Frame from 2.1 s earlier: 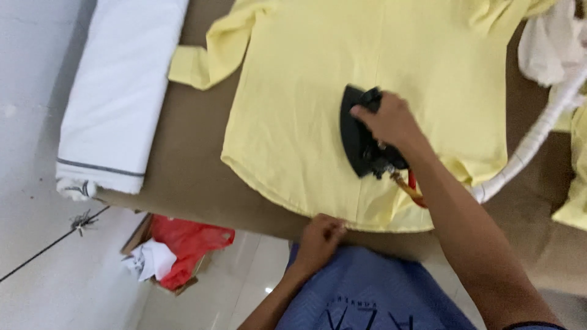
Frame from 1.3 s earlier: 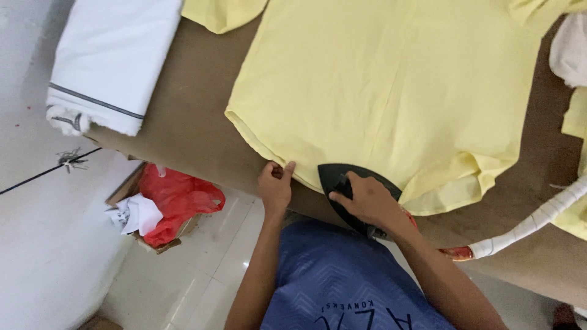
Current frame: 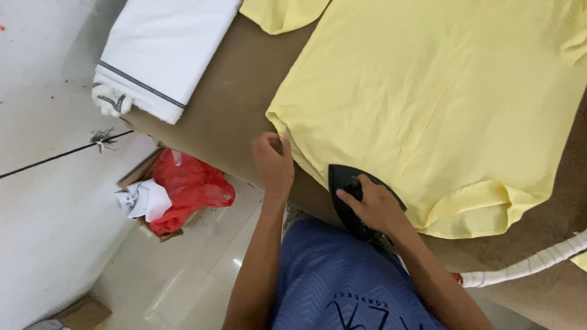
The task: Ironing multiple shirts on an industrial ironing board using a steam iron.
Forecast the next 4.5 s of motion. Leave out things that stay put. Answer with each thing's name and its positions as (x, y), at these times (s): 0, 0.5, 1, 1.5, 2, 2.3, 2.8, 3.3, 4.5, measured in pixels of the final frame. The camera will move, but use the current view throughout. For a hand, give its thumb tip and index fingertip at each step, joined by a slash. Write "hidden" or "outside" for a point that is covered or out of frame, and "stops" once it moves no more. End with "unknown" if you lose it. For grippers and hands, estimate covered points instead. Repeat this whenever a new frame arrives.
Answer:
black steam iron: (364, 200) (364, 198) (362, 197) (361, 200) (340, 182) (342, 180) (336, 177) (321, 159) (354, 140)
yellow long-sleeved shirt: (445, 82) (442, 85) (440, 88) (439, 87) (428, 85) (439, 80) (436, 83) (440, 85) (441, 102)
left hand: (286, 139)/(278, 138) (305, 148)/(296, 142) (308, 148)/(297, 142) (309, 143)/(298, 134) (301, 121)/(290, 112) (282, 103)/(257, 101) (282, 99)/(273, 97) (279, 91)/(275, 87) outside
right hand: (339, 192)/(355, 193) (338, 192)/(358, 179) (338, 192)/(354, 182) (334, 194)/(352, 186) (311, 165)/(330, 164) (312, 165)/(333, 161) (308, 157)/(328, 163) (297, 134)/(317, 142) (346, 112)/(360, 119)

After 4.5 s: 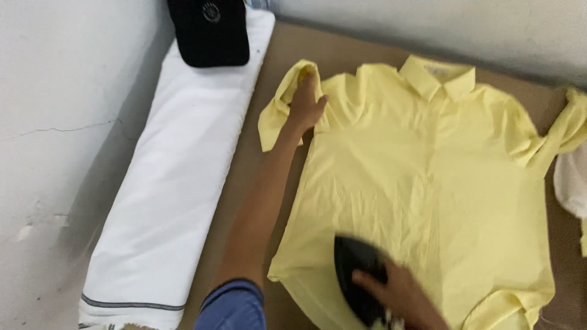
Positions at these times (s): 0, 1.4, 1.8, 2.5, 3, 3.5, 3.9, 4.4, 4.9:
black steam iron: (365, 280) (359, 325) (435, 260) (505, 207) outside outside outside stops
yellow long-sleeved shirt: (427, 206) (431, 207) (431, 207) (431, 207) (431, 207) (399, 200) (400, 197) (352, 322) outside
left hand: (325, 95)/(313, 74) (288, 314)/(283, 301) outside outside (342, 297)/(334, 285) (301, 242)/(271, 235) (280, 265)/(251, 261) (314, 268)/(307, 246) (385, 317)/(378, 306)
right hand: (355, 273)/(366, 264) (325, 327)/(341, 317) (404, 233)/(430, 255) (490, 172)/(510, 194) outside outside (519, 301)/(521, 297) (452, 309)/(466, 282) outside

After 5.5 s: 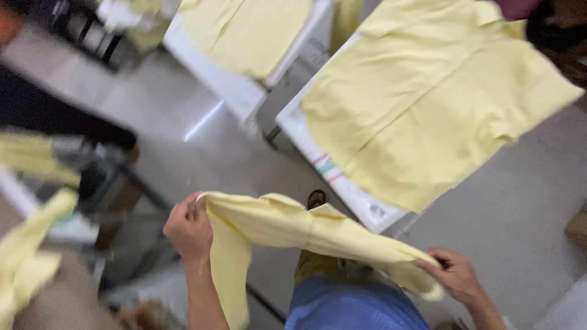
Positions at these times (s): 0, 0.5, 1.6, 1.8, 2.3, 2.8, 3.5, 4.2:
yellow long-sleeved shirt: (303, 237) (428, 98) hidden hidden hidden hidden hidden hidden
left hand: (201, 199)/(199, 194) (418, 25)/outside outside outside outside outside outside outside
right hand: (419, 262)/(419, 264) (552, 117)/outside outside/(194, 320) outside outside outside outside outside

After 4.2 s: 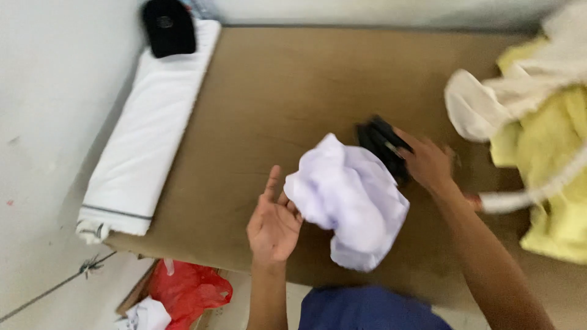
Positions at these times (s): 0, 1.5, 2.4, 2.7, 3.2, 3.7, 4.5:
black steam iron: (383, 147) (469, 143) stops
pale lavender short-sleeved shirt: (349, 200) (400, 204) (393, 199) (389, 200) (389, 202) (345, 215) (347, 210)
left hand: (264, 196)/(277, 170) (349, 213)/(331, 194) (378, 210)/(381, 200) (382, 215)/(378, 214) (279, 302)/(283, 296) (335, 239)/(315, 226) (353, 244)/(338, 222)
right hand: (403, 150)/(396, 131) (438, 238)/(472, 224) (453, 207)/(452, 204) (440, 226)/(443, 223) (459, 217)/(492, 215) (373, 275)/(366, 258) (379, 240)/(387, 219)

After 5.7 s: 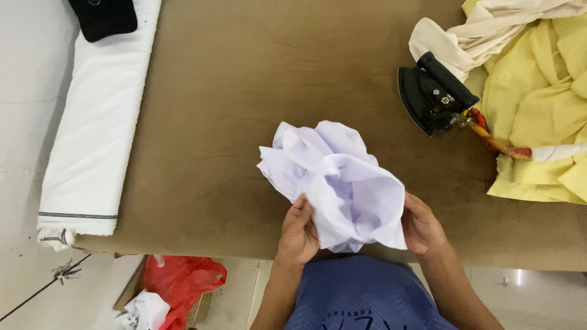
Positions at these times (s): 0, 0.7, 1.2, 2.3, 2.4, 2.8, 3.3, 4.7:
pale lavender short-sleeved shirt: (338, 183) (326, 178) (335, 190) (298, 300) (287, 321) outside (283, 216) (281, 197)
left hand: (310, 203)/(315, 192) (350, 210)/(335, 198) (315, 241)/(313, 240) outside outside outside (247, 151)/(239, 152) (390, 189)/(393, 159)
right hand: (402, 193)/(383, 188) (357, 214)/(375, 203) (406, 245)/(413, 246) outside outside outside (394, 189)/(401, 180) (376, 212)/(386, 212)

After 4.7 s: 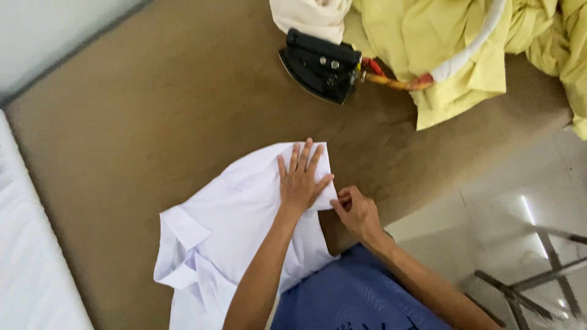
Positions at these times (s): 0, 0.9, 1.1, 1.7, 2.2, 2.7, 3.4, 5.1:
black steam iron: (321, 67) (321, 178) (319, 153) (275, 201) (236, 195) (209, 211) (229, 188) (193, 151)
pale lavender short-sleeved shirt: (246, 234) (241, 243) (241, 243) (241, 243) (237, 242) (242, 243) (241, 237) (378, 266)
left hand: (333, 176)/(320, 147) (318, 232)/(316, 223) (342, 226)/(327, 203) (237, 182)/(216, 174) (210, 166)/(205, 174) (188, 202)/(192, 212) (165, 290)/(154, 283) outside/(258, 323)
right hand: (333, 203)/(342, 197) (302, 171)/(327, 167) (300, 137)/(330, 135) (259, 195)/(292, 184) (219, 198)/(239, 180) (207, 206)/(227, 184) (219, 185)/(244, 163) unknown

